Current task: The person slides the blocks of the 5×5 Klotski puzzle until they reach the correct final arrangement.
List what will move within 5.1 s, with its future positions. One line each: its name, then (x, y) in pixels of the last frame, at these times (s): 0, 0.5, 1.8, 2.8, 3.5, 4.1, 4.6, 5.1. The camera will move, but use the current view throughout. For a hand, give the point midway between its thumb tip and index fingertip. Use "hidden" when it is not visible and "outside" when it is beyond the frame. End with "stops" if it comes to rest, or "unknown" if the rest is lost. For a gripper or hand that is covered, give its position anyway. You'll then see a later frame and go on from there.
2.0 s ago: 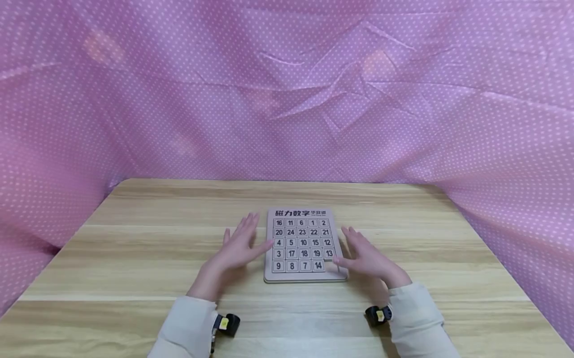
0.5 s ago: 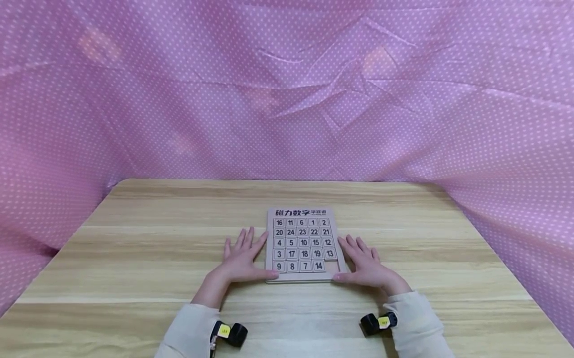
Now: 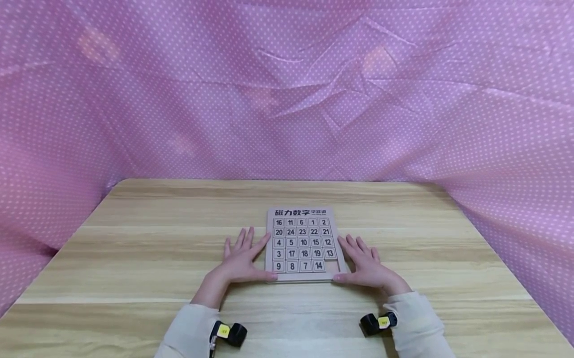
number 4 tile: (279, 243) (279, 243) (279, 243) hidden hidden (291, 242) stops
number 5 tile: (291, 243) (291, 243) (291, 243) (291, 243) (298, 242) (303, 242) stops
number 15 tile: (316, 243) (316, 243) (316, 243) (316, 243) (322, 242) (328, 242) stops
number 13 tile: (330, 254) (330, 254) (330, 264) hidden hidden (332, 265) (332, 265) hidden

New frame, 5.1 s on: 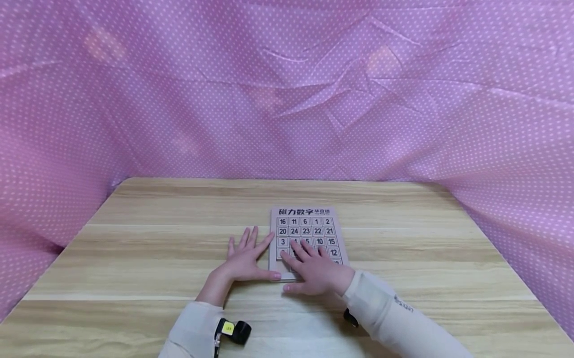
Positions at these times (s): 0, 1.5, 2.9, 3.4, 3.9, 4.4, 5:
number 15 tile: (332, 242) (332, 242) (330, 243) (332, 246) (333, 249) stops

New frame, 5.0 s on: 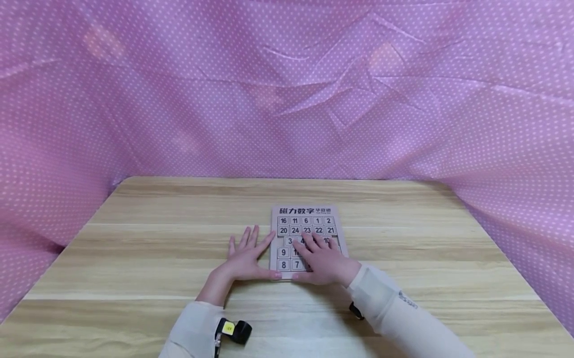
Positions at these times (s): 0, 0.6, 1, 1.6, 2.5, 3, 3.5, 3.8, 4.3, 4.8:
number 12 tile: hidden hidden (339, 265) (339, 265) (338, 264) (337, 264) (335, 265) (327, 266) stops
number 13 tile: (324, 264) (324, 264) (324, 264) (324, 264) (324, 264) (324, 264) (322, 266) (314, 266) stops
number 14 tile: (310, 264) (310, 264) (310, 264) (310, 264) (310, 264) (310, 264) (309, 266) (300, 266) stops
number 7 tile: (297, 265) (297, 265) (297, 265) (297, 265) (297, 265) (297, 265) (295, 266) (286, 266) stops
number 8 tile: (283, 265) (283, 265) (285, 266) (285, 261) (284, 253) stops

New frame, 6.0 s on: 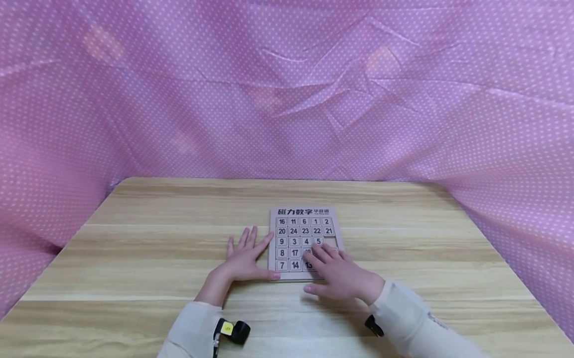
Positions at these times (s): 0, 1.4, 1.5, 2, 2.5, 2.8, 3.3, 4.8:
number 7 tile: (282, 266) (282, 266) (282, 266) (284, 266) (283, 263) (283, 258) hidden (281, 252)
number 8 tile: (282, 253) (282, 253) (282, 253) (282, 253) (283, 251) (283, 246) hidden (281, 240)
number 9 tile: (282, 242) (294, 242) stops
right hand: (299, 269) (288, 261) unknown

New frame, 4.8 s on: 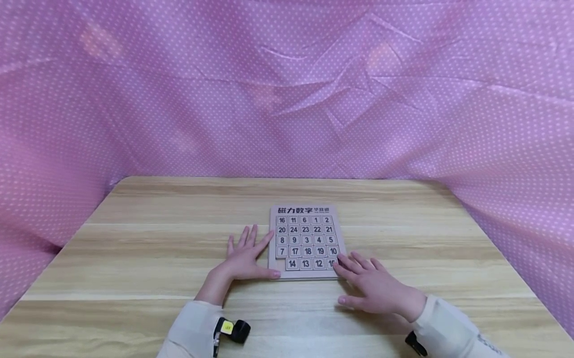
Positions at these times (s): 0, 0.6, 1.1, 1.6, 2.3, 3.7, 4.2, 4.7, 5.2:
number 4 tile: (318, 240) (318, 240) (318, 240) (318, 240) (318, 240) hidden (329, 240) stops
number 5 tile: (331, 240) (331, 240) (331, 240) (331, 242) hidden (333, 251) stops
number 8 tile: (283, 240) (283, 240) (283, 240) (283, 240) (283, 240) hidden (292, 241) stops

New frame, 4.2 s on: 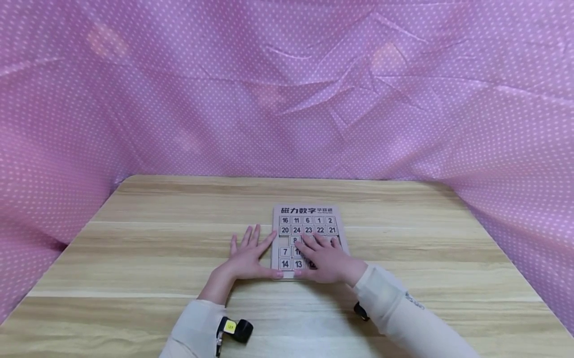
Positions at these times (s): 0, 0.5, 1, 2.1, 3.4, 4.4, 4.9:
number 10 tile: (339, 259) (339, 259) (339, 259) (339, 259) (334, 263) (327, 264) (327, 264)
number 13 tile: (299, 265) (299, 265) hidden hidden (295, 263) (287, 265) (287, 265)
number 14 tile: (285, 265) (285, 265) hidden (285, 251) stops

